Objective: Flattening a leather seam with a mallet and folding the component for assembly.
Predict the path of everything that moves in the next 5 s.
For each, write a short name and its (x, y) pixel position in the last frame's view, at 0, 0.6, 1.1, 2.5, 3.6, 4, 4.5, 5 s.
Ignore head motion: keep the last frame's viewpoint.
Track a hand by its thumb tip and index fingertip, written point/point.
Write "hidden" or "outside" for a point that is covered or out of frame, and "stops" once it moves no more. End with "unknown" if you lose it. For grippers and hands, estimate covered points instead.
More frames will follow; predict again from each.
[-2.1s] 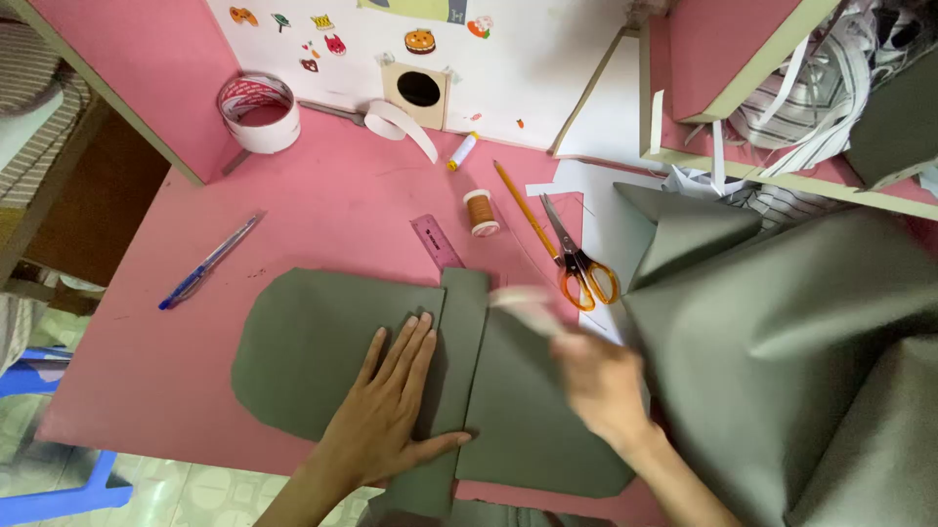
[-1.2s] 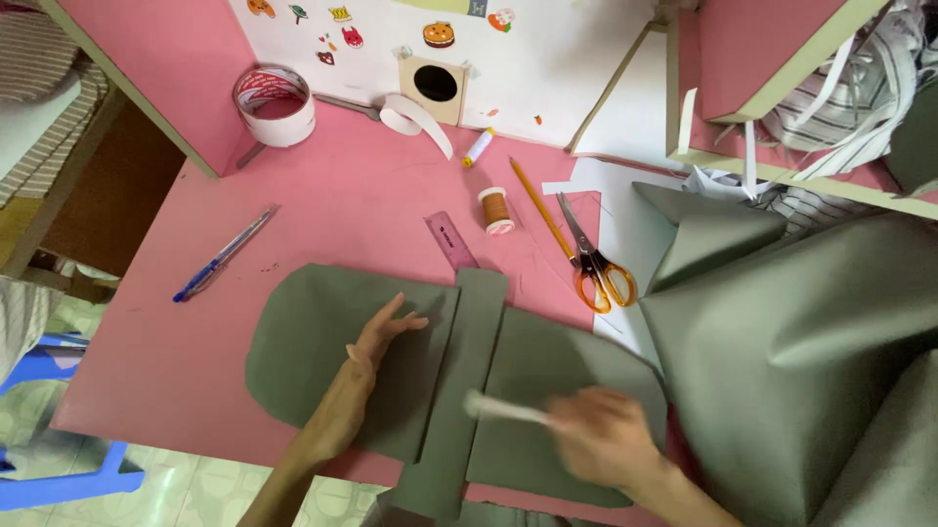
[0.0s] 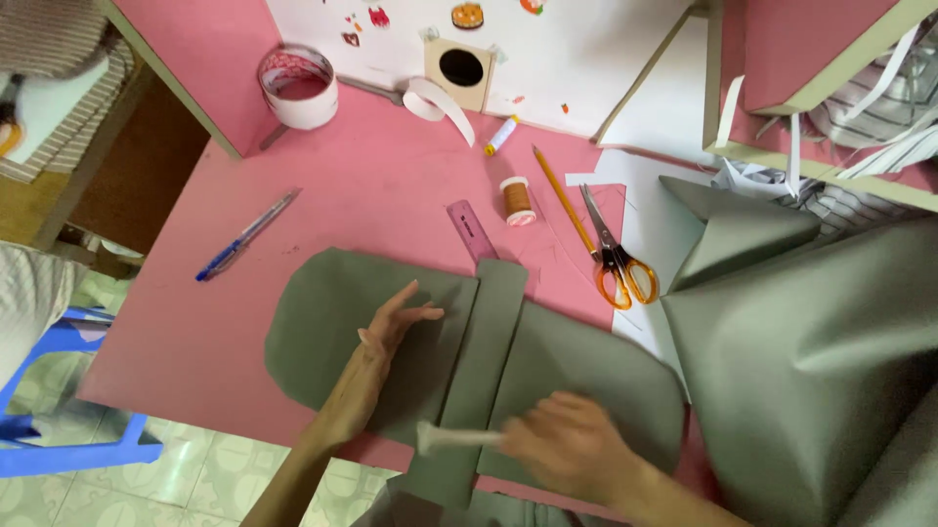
small white mallet: (459, 436) (475, 386) (536, 311) (512, 315) (459, 432) (469, 409) (485, 371) (556, 318)
right hand: (502, 443)/(515, 439) (522, 401)/(510, 403) (583, 344)/(573, 347) (547, 335)/(557, 352) (489, 436)/(490, 424) (503, 414)/(532, 415) (508, 386)/(530, 386) (586, 352)/(578, 335)

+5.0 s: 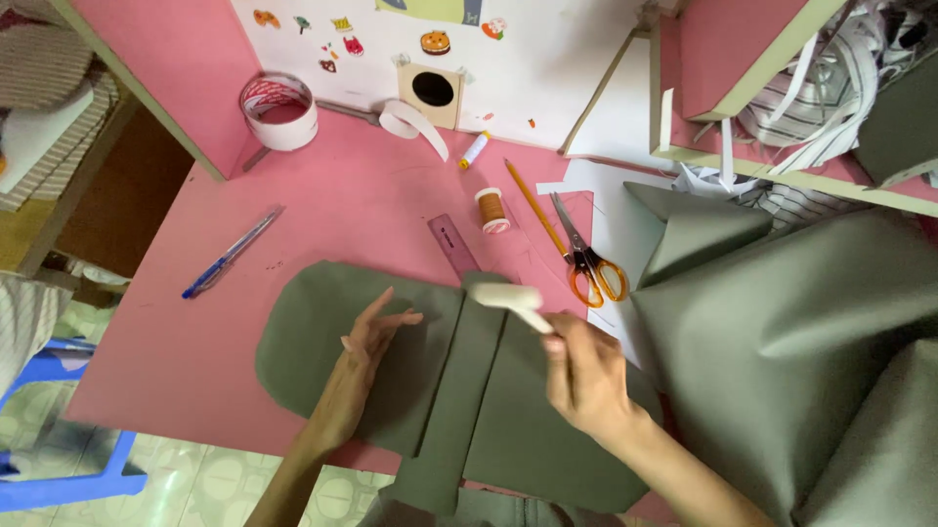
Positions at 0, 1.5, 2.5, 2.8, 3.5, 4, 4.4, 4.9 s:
small white mallet: (525, 312) (487, 310) (430, 385) (403, 446) (582, 297) (578, 298) (573, 305) (573, 305)
left hand: (343, 340)/(390, 294) (345, 341)/(380, 288) (318, 339)/(362, 291) (316, 337)/(368, 293) (462, 406)/(436, 360) (421, 383)/(436, 336) (432, 401)/(454, 343) (465, 394)/(453, 339)
right hand: (553, 341)/(546, 327) (542, 365)/(515, 350) (496, 399)/(470, 375) (493, 443)/(438, 433) (612, 316)/(595, 288) (588, 309)/(583, 287) (552, 362)/(567, 326) (548, 355)/(559, 355)

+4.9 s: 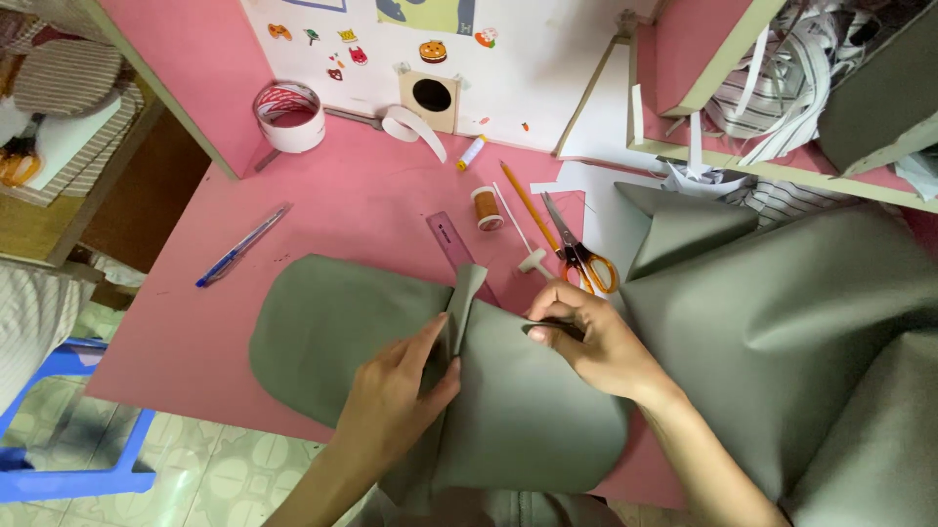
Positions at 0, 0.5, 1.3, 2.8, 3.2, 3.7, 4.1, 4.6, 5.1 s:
gray-green leather piece with rounded panels and center strip: (444, 375) (431, 373) (475, 359) (493, 331) (460, 331) (420, 325) (347, 294) (397, 284) (415, 287)
left hand: (452, 368)/(441, 316) (399, 372)/(405, 315) (381, 446)/(371, 296) (426, 396)/(399, 347) (436, 409)/(409, 332) (471, 397)/(378, 316) (307, 319)/(284, 297) (318, 287)/(326, 279) (340, 279)/(366, 273)
right hand: (529, 331)/(538, 330) (489, 321)/(493, 303) (497, 208)/(498, 215) (470, 383)/(495, 356) (466, 398)/(480, 343) (408, 399)/(439, 315) (461, 415)/(482, 333) (477, 376)/(472, 357) (524, 325)/(561, 275)

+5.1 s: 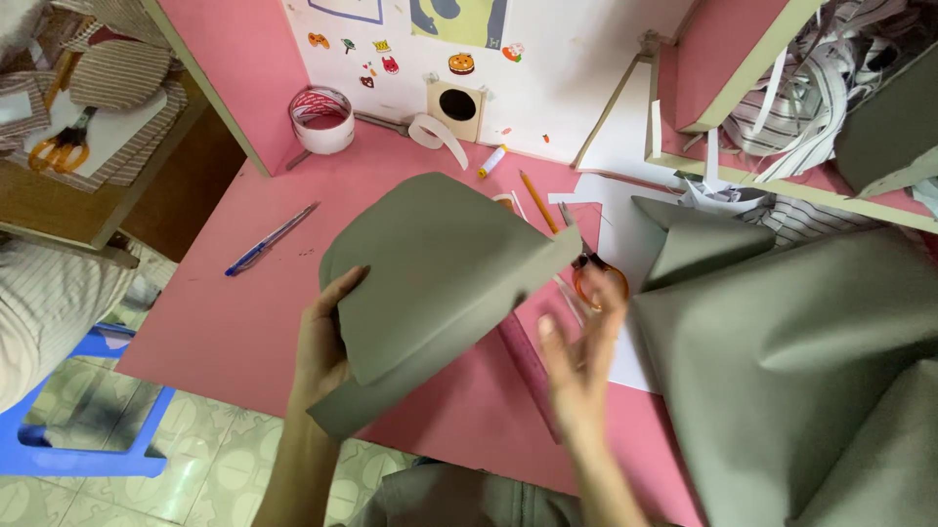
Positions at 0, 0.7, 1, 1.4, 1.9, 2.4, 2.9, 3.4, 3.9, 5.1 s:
gray-green leather piece with rounded panels and center strip: (432, 285) (456, 302) (469, 297) (472, 280) (470, 285) (477, 296) (485, 295) (481, 299) (480, 279) (490, 278)
left hand: (365, 271)/(388, 268) (393, 263)/(417, 260) (395, 300)/(427, 297) (402, 294)/(445, 284) (401, 290)/(443, 280) (392, 307)/(415, 304) (407, 306)/(409, 308) (401, 279)/(421, 281) (403, 246)/(426, 246) (476, 295)/(411, 209)
right hand: (538, 323)/(576, 278) (573, 260)/(568, 274) (592, 232)/(580, 254) (611, 281)/(606, 270) (615, 268)/(596, 258) (613, 277)/(594, 270) (590, 317)/(589, 280) (588, 320)/(588, 293) (627, 332)/(608, 285) (566, 334)/(564, 335)

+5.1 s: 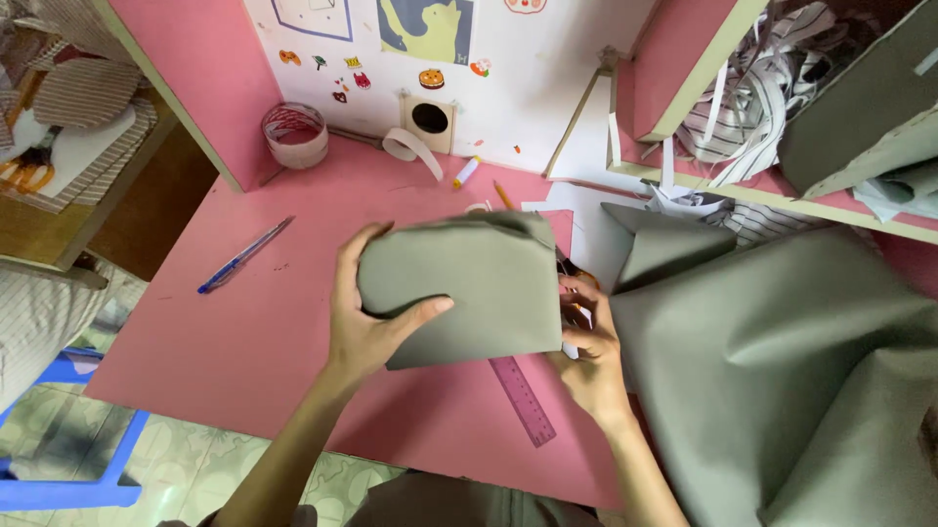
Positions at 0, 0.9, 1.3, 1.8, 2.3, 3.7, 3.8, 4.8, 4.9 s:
gray-green leather piece with rounded panels and center strip: (462, 288) (457, 285) (461, 312) (471, 359) (473, 382) (446, 303) (446, 300) (475, 307) (477, 305)
left hand: (447, 306)/(381, 224) (411, 296)/(393, 263) (414, 341)/(423, 289) (419, 369)/(441, 335) (420, 374)/(447, 370) (392, 303)/(391, 295) (394, 299)/(392, 293) (427, 245)/(443, 260) (425, 245)/(446, 253)
right hand: (539, 341)/(536, 341) (582, 352)/(605, 291) (559, 352)/(558, 336) (581, 346)/(566, 305) (579, 355)/(542, 349) (553, 347)/(546, 309) (554, 347)/(550, 308) (565, 375)/(577, 360) (569, 365)/(577, 354)

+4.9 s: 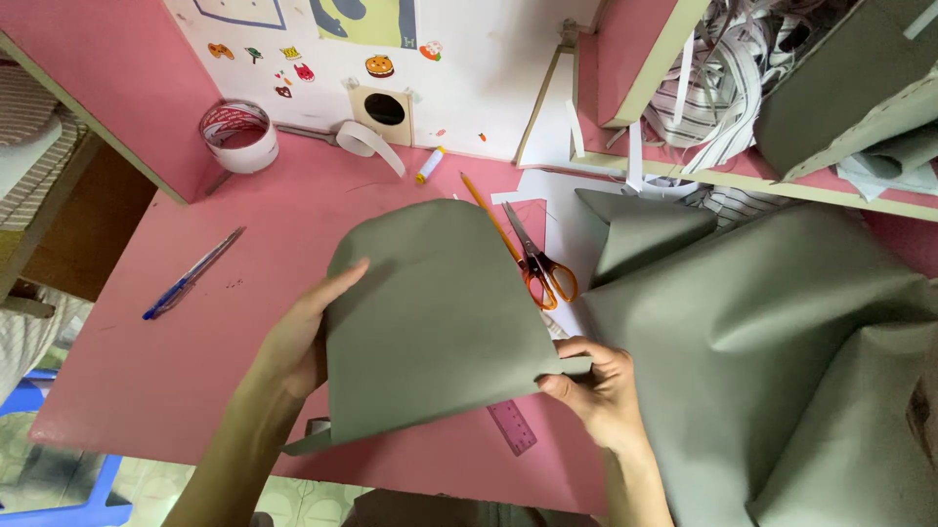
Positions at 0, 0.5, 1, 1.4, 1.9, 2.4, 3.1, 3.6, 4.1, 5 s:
small white mallet: (551, 325) (551, 325) (551, 325) (551, 325) (510, 301) (518, 302) (459, 321) (443, 350) (387, 430) (342, 445)
gray-green leather piece with rounded panels and center strip: (435, 321) (400, 325) (342, 322) (368, 360) (380, 371) stops
left hand: (367, 263)/(396, 267) (321, 327)/(306, 306) (315, 406)/(311, 397) (246, 373)/(200, 329) (284, 388)/(269, 357) (387, 416)/(393, 369) (389, 412)/(395, 369) (338, 416)/(357, 361) (336, 407)/(329, 344) (219, 367)/(297, 333)
right hand: (539, 378)/(548, 364) (527, 402)/(540, 384) (537, 311)/(482, 278) (576, 333)/(545, 333) (548, 332)/(547, 323) (545, 345)/(540, 310) (523, 355)/(502, 322) (486, 383)/(459, 351) (456, 432)/(415, 416) (422, 457)/(369, 433)

